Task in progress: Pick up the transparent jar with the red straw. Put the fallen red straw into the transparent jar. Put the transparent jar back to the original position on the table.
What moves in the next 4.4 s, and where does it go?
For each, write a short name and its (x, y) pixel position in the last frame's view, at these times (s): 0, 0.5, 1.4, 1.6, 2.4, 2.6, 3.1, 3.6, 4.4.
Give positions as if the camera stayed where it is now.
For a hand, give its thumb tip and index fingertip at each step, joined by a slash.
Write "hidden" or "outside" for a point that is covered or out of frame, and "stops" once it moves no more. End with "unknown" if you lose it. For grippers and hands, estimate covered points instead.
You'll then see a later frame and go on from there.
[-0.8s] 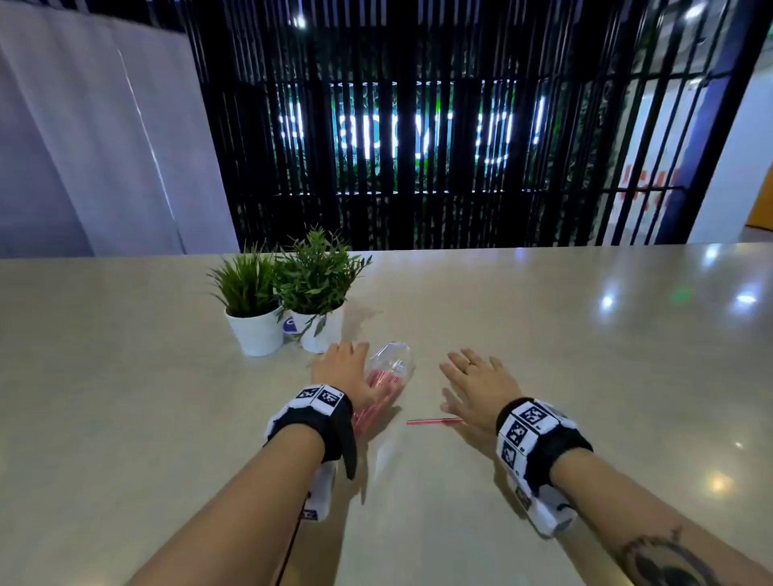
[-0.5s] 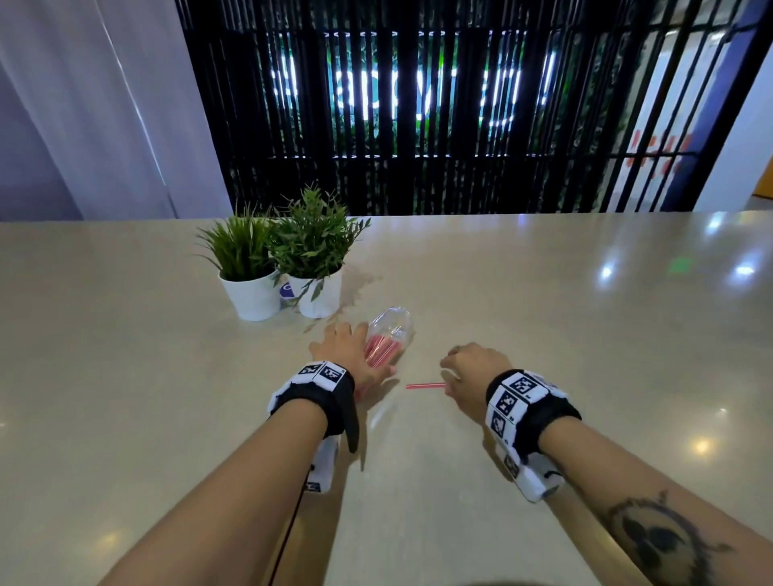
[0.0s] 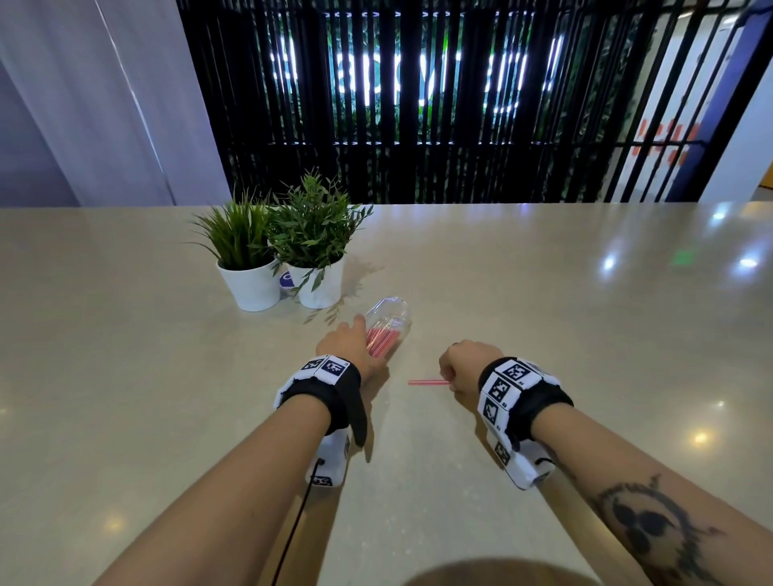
transparent jar with red straws: (378, 341) (379, 333) (399, 315) (399, 311) (385, 297) (377, 300) (381, 316) (389, 271) (401, 286)
single red straw: (447, 382) (448, 385) (438, 169) (424, 181) hidden hidden hidden hidden hidden
left hand: (383, 361)/(360, 324) (399, 348)/(362, 310) (440, 344)/(383, 298) (442, 344)/(383, 294) (432, 328)/(370, 282) (423, 322)/(359, 282) (395, 319)/(345, 267) (394, 302)/(374, 247) (373, 318)/(381, 267)
right hand: (460, 382)/(451, 378) (460, 382)/(457, 382) (441, 166)/(456, 84) (430, 175)/(439, 109) (410, 249)/(412, 220) (367, 283)/(402, 212) (364, 314)/(384, 277) (378, 295)/(402, 250) (400, 305)/(420, 273)

